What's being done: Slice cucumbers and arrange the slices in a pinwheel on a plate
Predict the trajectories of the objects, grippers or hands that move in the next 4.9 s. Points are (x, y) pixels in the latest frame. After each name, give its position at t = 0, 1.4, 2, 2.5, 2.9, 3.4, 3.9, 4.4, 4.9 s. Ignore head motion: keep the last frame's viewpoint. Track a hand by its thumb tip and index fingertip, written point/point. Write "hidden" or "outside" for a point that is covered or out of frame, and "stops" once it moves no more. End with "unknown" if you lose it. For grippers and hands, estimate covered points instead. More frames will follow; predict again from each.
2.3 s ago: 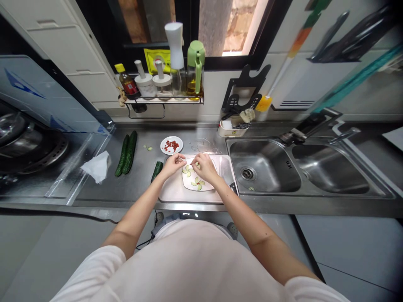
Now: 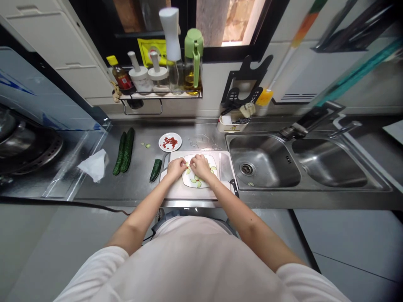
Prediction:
left hand: (186, 166)/(185, 164) (187, 174)/(186, 174) (184, 174)/(184, 174) (181, 175)/(181, 175) (181, 176)/(180, 175) (181, 176)/(179, 171) (183, 178)/(180, 172) (186, 180)/(184, 174) (187, 181)/(183, 175)
right hand: (192, 163)/(191, 164) (201, 164)/(198, 161) (209, 160)/(206, 159) (202, 160)/(198, 160) (202, 159)/(198, 159) (214, 159)/(210, 156) (219, 183)/(218, 178) (212, 183)/(215, 177) (214, 182)/(218, 177)

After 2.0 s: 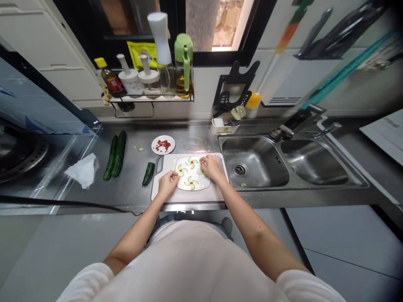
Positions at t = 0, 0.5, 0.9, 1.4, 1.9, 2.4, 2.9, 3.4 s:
left hand: (178, 177)/(178, 177) (175, 179)/(174, 178) (174, 179)/(174, 178) (174, 179)/(173, 174) (176, 181)/(174, 175) (180, 182)/(178, 177) (180, 184)/(177, 178) (178, 187)/(173, 177)
right hand: (203, 162)/(200, 161) (195, 162)/(191, 162) (195, 161)/(192, 162) (207, 161)/(203, 159) (212, 185)/(212, 180) (205, 185)/(209, 179) (208, 184)/(211, 179) (209, 186)/(213, 179)

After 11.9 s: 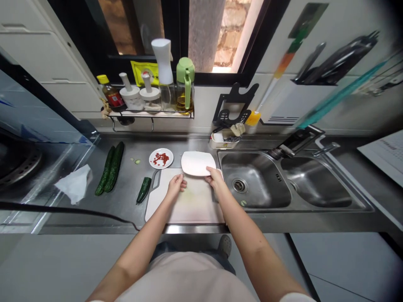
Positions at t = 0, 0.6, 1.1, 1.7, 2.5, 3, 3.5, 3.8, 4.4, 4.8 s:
short cucumber piece: (144, 190) (144, 190) (144, 190) (144, 190) (144, 190) (146, 183) (145, 184) (156, 186) (175, 195) (176, 196)
black-handled cleaver: (221, 196) (221, 196) (221, 196) (221, 196) (221, 196) (221, 196) (220, 192) (219, 192) (222, 190) (199, 188)
left hand: (183, 174)/(184, 177) (184, 167)/(182, 166) (184, 166)/(183, 165) (184, 167)/(182, 164) (185, 169)/(179, 165) (149, 181)/(147, 177) (149, 186)/(144, 180) (160, 189)/(157, 180) (175, 198)/(178, 190) (178, 198)/(181, 191)
right hand: (206, 167)/(207, 166) (203, 165)/(204, 163) (204, 164)/(204, 163) (204, 164)/(208, 163) (207, 166)/(212, 163) (222, 194)/(226, 191) (220, 197)/(225, 191) (220, 197)/(225, 191) (222, 193)/(223, 192) (202, 196)/(201, 195)

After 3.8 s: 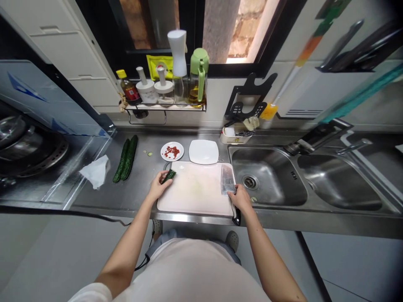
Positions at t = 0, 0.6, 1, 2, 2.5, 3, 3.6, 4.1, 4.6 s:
short cucumber piece: (168, 177) (185, 186) (186, 188) (190, 184) stops
black-handled cleaver: (229, 186) (233, 184) (209, 181) (194, 183) (194, 184) (196, 188) (194, 184) stops
left hand: (171, 180)/(168, 171) (186, 189)/(188, 182) (188, 189)/(191, 182) (188, 185)/(190, 181) stops
right hand: (229, 191)/(235, 186) (232, 187)/(233, 186) (212, 189)/(211, 188) (200, 193)/(200, 192) (201, 196)/(200, 195) (204, 200)/(202, 199) (201, 195)/(199, 194) stops

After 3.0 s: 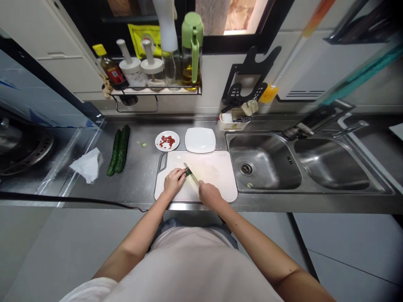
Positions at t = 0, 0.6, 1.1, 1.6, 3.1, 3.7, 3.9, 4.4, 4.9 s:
black-handled cleaver: (194, 177) (191, 174) (190, 172) (191, 174) (188, 171) (193, 178) (190, 175) (190, 174) (196, 181)
right hand: (202, 188)/(200, 187) (199, 184)/(197, 183) (197, 182)/(195, 181) (198, 184)/(196, 183) (196, 182)/(193, 179) (200, 189)/(197, 186) (198, 185)/(195, 183) (197, 184)/(194, 181) (203, 193)/(200, 189)

